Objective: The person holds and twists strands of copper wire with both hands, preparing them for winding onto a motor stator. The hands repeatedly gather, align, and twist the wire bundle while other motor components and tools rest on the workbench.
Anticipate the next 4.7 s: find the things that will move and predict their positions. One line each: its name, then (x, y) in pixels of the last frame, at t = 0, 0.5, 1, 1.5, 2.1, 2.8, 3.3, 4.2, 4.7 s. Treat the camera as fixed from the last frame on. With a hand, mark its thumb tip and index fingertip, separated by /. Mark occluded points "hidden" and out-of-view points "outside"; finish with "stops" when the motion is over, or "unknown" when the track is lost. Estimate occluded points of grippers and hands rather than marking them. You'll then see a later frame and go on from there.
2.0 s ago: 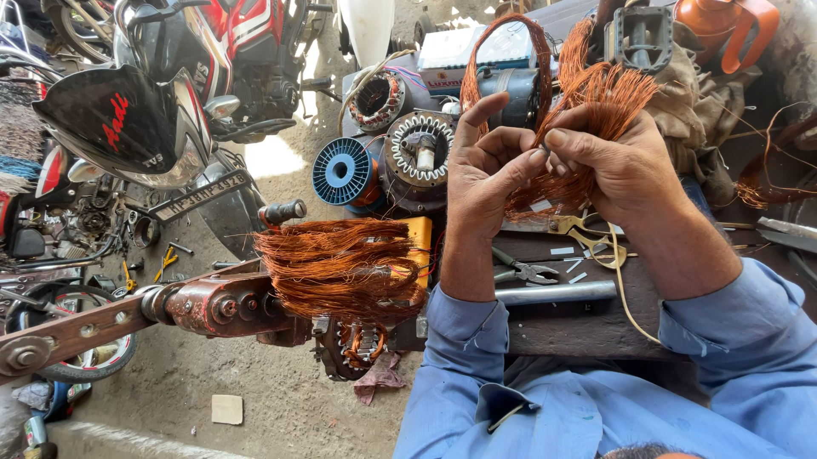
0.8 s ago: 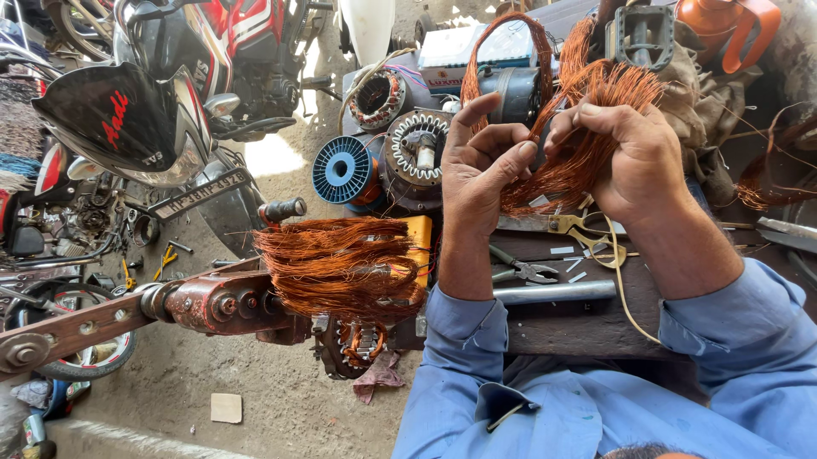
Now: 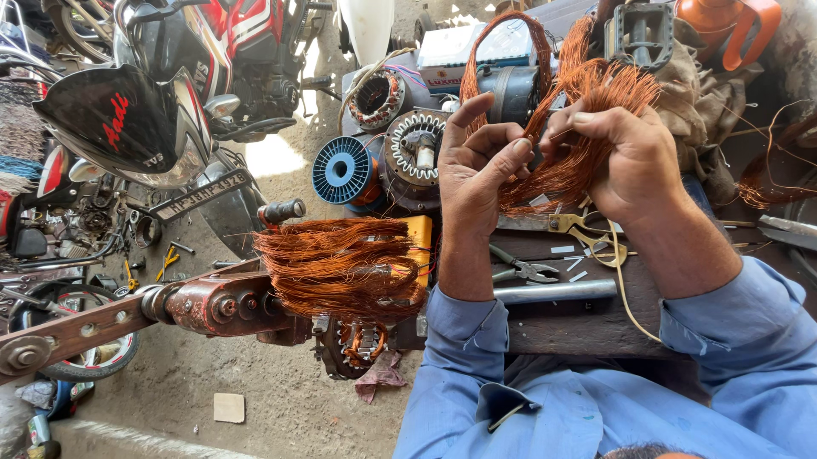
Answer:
right hand: (590, 117)/(577, 116) (571, 118)/(565, 111) (567, 126)/(565, 117) (583, 122)/(573, 120) (565, 125)/(564, 122) (551, 141)/(552, 133) (560, 129)/(558, 120) (596, 124)/(576, 126) (574, 141)/(567, 132)

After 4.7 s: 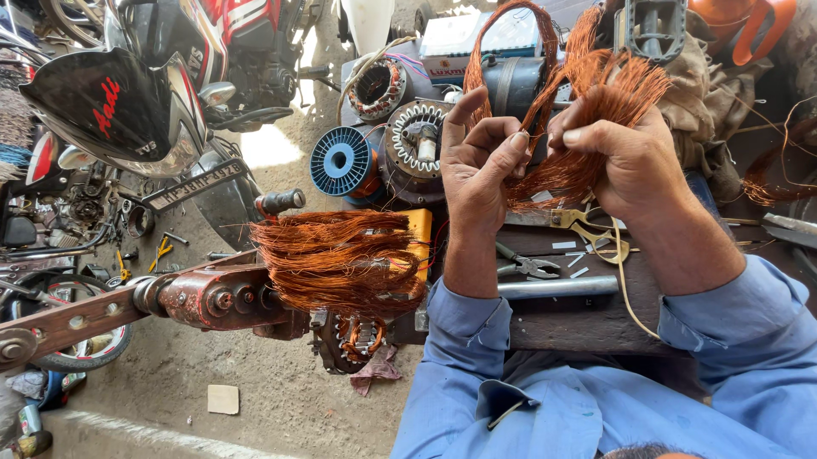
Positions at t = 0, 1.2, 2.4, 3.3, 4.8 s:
left hand: (518, 142)/(481, 93) (523, 143)/(483, 93) (534, 149)/(490, 90) (523, 146)/(484, 91) (524, 146)/(484, 93)
right hand: (576, 135)/(570, 125) (585, 120)/(573, 118) (567, 122)/(565, 115) (557, 133)/(553, 126) (554, 141)/(550, 127)

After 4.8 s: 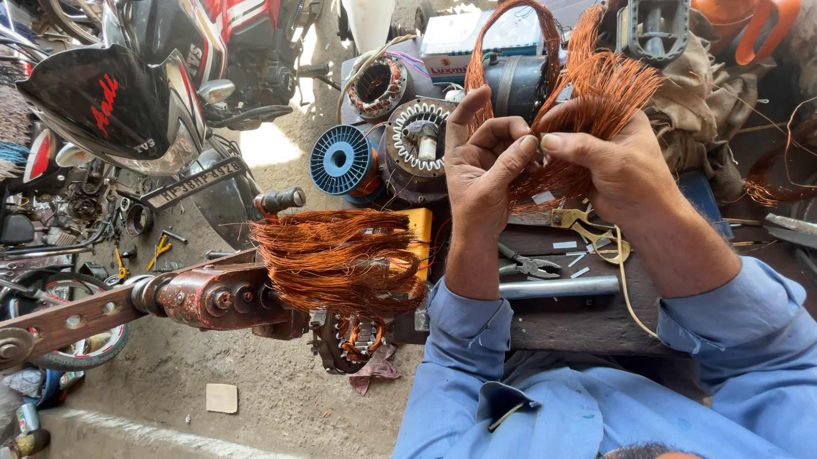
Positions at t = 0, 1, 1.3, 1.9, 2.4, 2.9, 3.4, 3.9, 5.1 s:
copper wire coil bundle: (606, 106) (623, 97) (629, 96) (622, 97) (617, 98) (616, 97) (622, 96) (618, 94) (630, 93)
left hand: (525, 145)/(484, 91) (542, 150)/(519, 103) (543, 149)/(545, 132) (513, 138)/(517, 130) (519, 140)/(523, 130) (520, 138)/(523, 128) (531, 142)/(532, 132) (519, 140)/(523, 130) (524, 139)/(527, 131)
right hand: (555, 141)/(550, 127) (566, 122)/(565, 113) (574, 118)/(575, 112) (563, 128)/(564, 119) (558, 136)/(554, 128) (562, 139)/(555, 127) (566, 120)/(562, 112) (559, 129)/(558, 123) (571, 118)/(570, 118)

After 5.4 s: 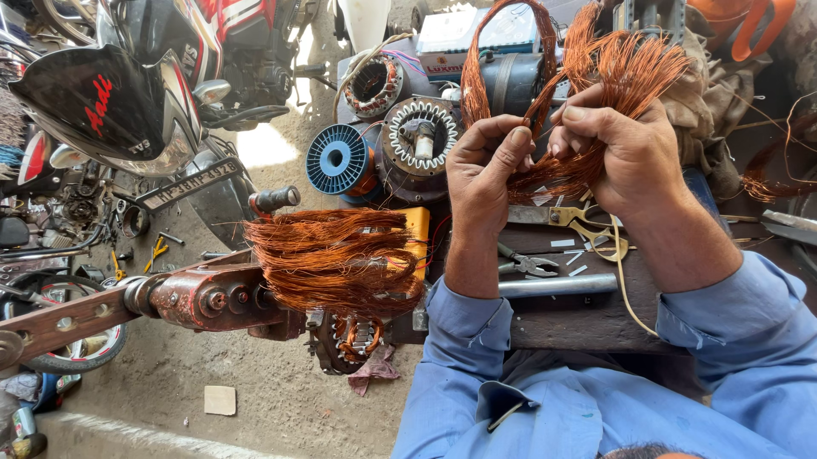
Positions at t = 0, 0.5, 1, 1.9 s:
left hand: (521, 138)/(522, 125) (496, 136)/(499, 122) (514, 135)/(515, 125) (507, 136)/(510, 124)
right hand: (578, 113)/(574, 112) (564, 119)/(560, 115) (580, 103)/(572, 106) (558, 126)/(554, 119)

